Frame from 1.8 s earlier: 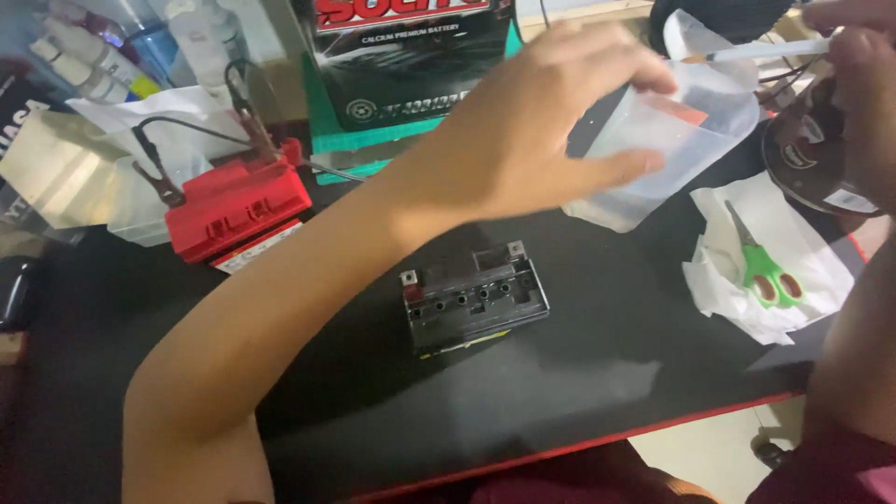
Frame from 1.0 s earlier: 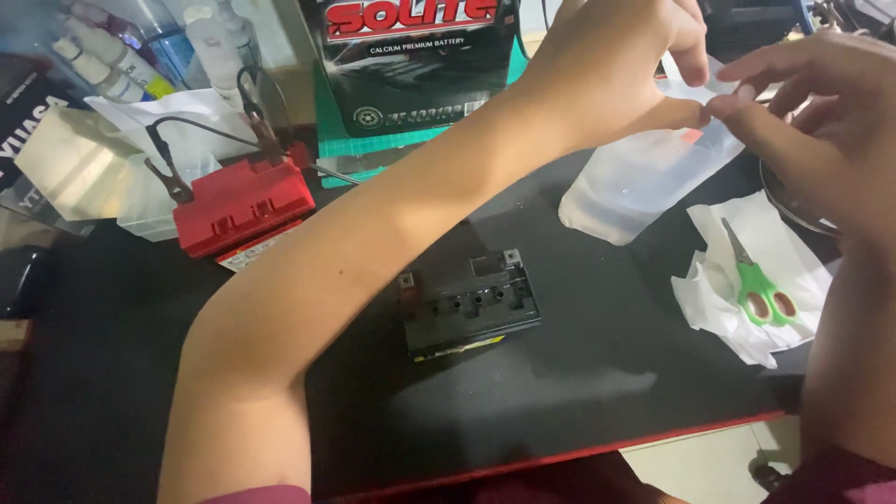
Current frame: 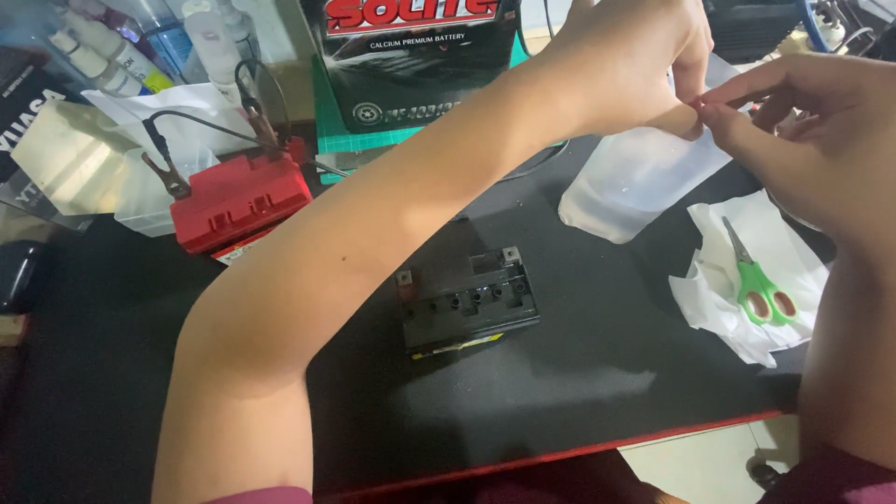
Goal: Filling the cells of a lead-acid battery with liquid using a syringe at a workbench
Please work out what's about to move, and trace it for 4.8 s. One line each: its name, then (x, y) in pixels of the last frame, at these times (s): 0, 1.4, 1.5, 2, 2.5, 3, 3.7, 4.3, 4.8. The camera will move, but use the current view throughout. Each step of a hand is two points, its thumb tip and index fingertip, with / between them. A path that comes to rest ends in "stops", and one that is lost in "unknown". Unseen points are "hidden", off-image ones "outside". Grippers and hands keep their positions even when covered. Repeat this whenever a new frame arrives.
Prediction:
left hand: (696, 130)/(675, 118) (691, 147)/(656, 130) (690, 148)/(664, 132) (667, 134)/(671, 136) (687, 149)/(662, 138) (668, 154)/(664, 145) (684, 153)/(666, 147) (675, 164)/(666, 146) (683, 160)/(665, 144)
right hand: (707, 104)/(709, 95) (741, 91)/(766, 69) (709, 109)/(724, 107) (710, 112)/(718, 112) (801, 70)/(810, 70) (721, 108)/(734, 102) (788, 72)/(797, 79) (721, 112)/(738, 94) (752, 94)/(767, 63)

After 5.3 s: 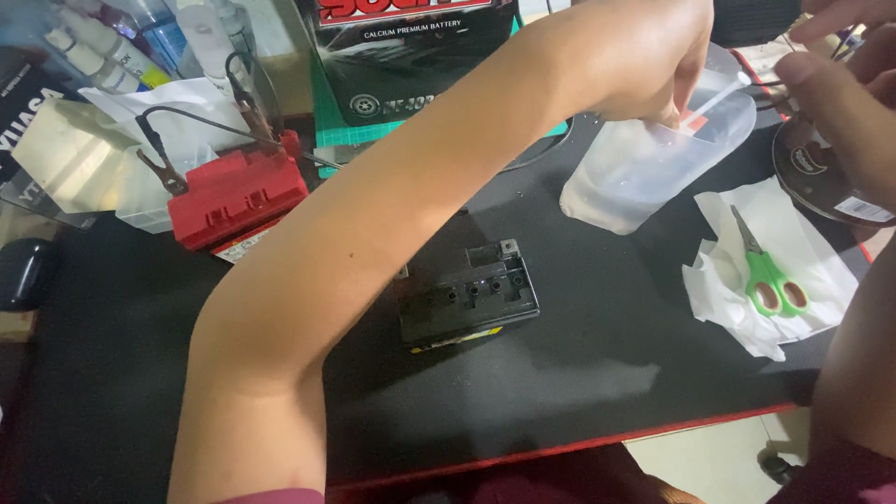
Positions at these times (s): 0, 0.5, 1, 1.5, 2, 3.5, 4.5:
clear plastic syringe: (696, 115) (706, 118) (708, 101) (707, 109) (707, 105) (731, 81) (754, 78)
left hand: (672, 141)/(663, 127) (682, 139)/(672, 120) (684, 132)/(666, 116) (688, 134)/(674, 120) (686, 126)/(669, 123) (705, 118)/(687, 102) (738, 88)/(733, 64)
right hand: (794, 60)/(801, 42) (741, 78)/(764, 81) (774, 70)/(787, 55) (745, 71)/(760, 85) (784, 63)/(797, 26) (753, 73)/(769, 61) (726, 76)/(735, 81)

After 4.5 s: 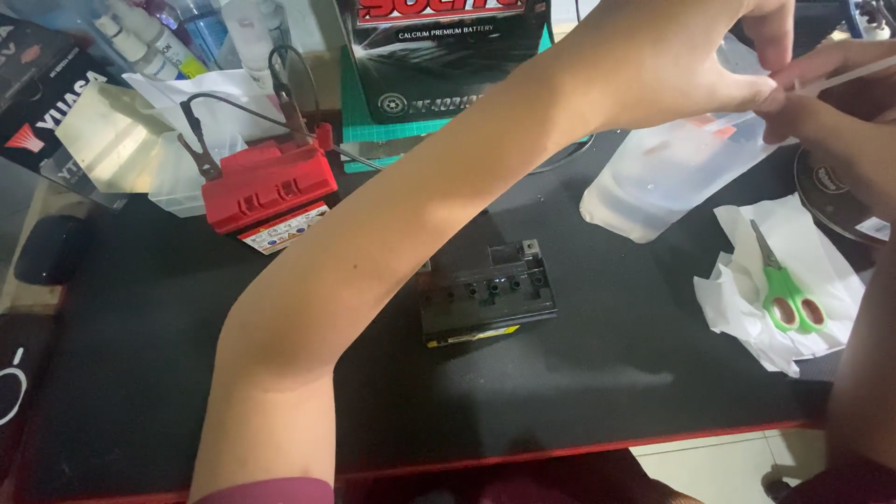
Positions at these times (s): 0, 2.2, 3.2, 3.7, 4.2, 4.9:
clear plastic syringe: (787, 94) (757, 185) (569, 248) (483, 266) (474, 271) (475, 269)
left hand: (772, 101)/(769, 79) (412, 279)/(461, 242) (460, 362)/(456, 261) stops
right hand: (756, 91)/(765, 97) (835, 161)/(855, 175) (654, 276)/(565, 248) (525, 159)/(508, 260) (506, 163)/(500, 270) (500, 153)/(499, 262)

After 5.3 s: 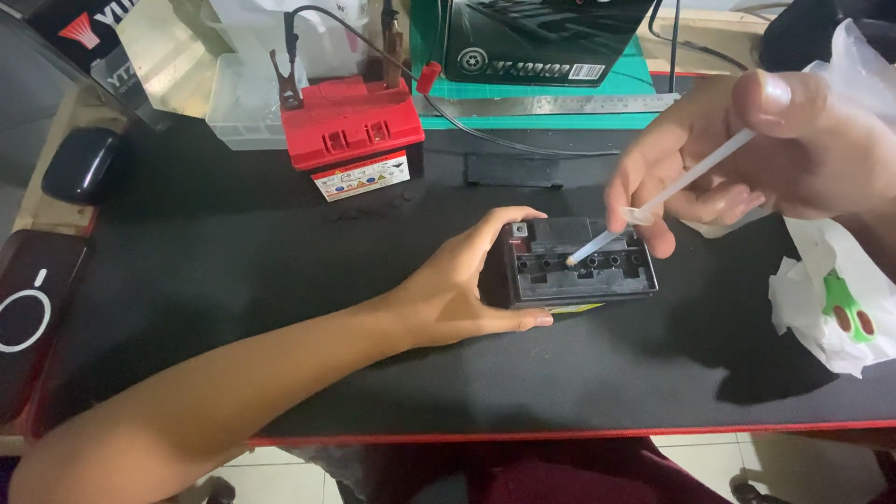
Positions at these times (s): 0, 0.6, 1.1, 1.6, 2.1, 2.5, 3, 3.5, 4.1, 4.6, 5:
right hand: (746, 92)/(625, 216) (718, 116)/(618, 225) (728, 116)/(616, 233) (707, 126)/(618, 233) (691, 142)/(617, 236) (686, 150)/(620, 239) (675, 158)/(618, 242) (665, 162)/(623, 244) (673, 165)/(621, 244) (659, 169)/(629, 244) (650, 180)/(619, 243)

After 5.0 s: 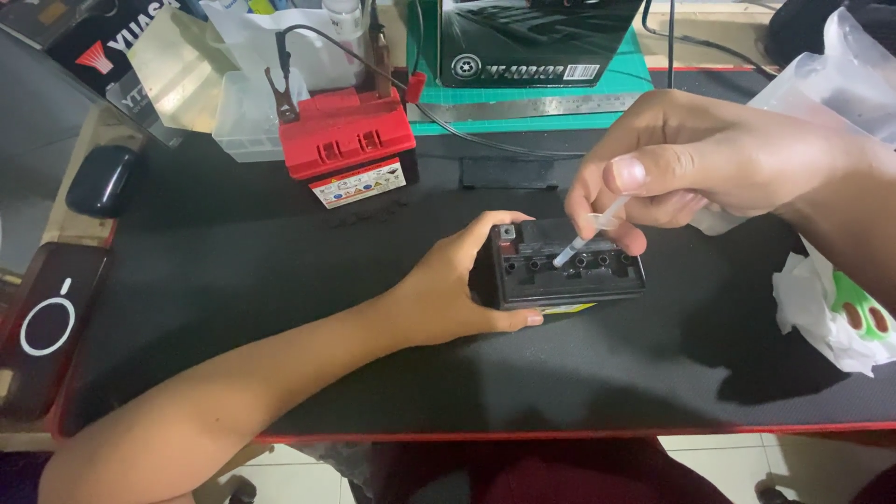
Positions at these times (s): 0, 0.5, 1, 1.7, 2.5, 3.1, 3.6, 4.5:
right hand: (611, 182)/(595, 243) (602, 190)/(593, 245) (599, 201)/(594, 242) (596, 202)/(588, 241) (600, 202)/(592, 230) (590, 208)/(594, 234) (591, 206)/(594, 235) outside/(880, 105)

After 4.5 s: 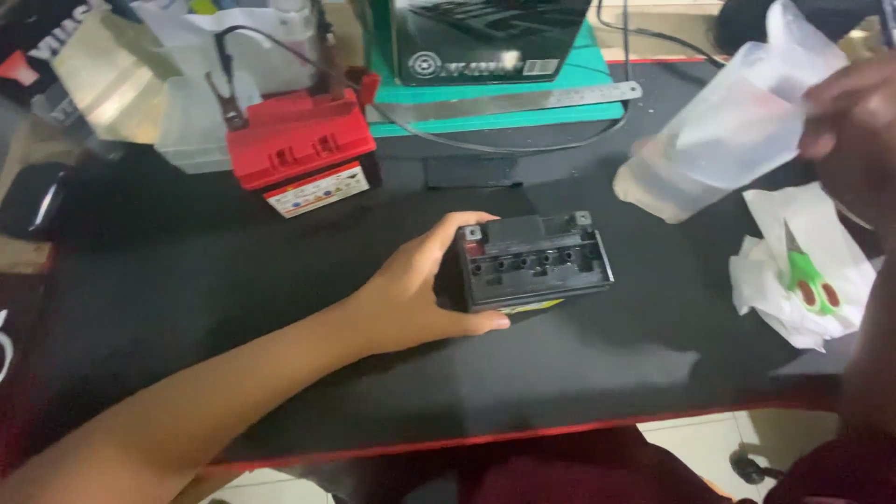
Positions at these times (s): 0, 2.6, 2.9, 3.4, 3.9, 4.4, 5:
right hand: (836, 96)/(818, 91) (884, 30)/(854, 47) (875, 28)/(853, 49) (885, 29)/(848, 50) (890, 30)/(859, 51) outside/(867, 51) (866, 39)/(892, 51)

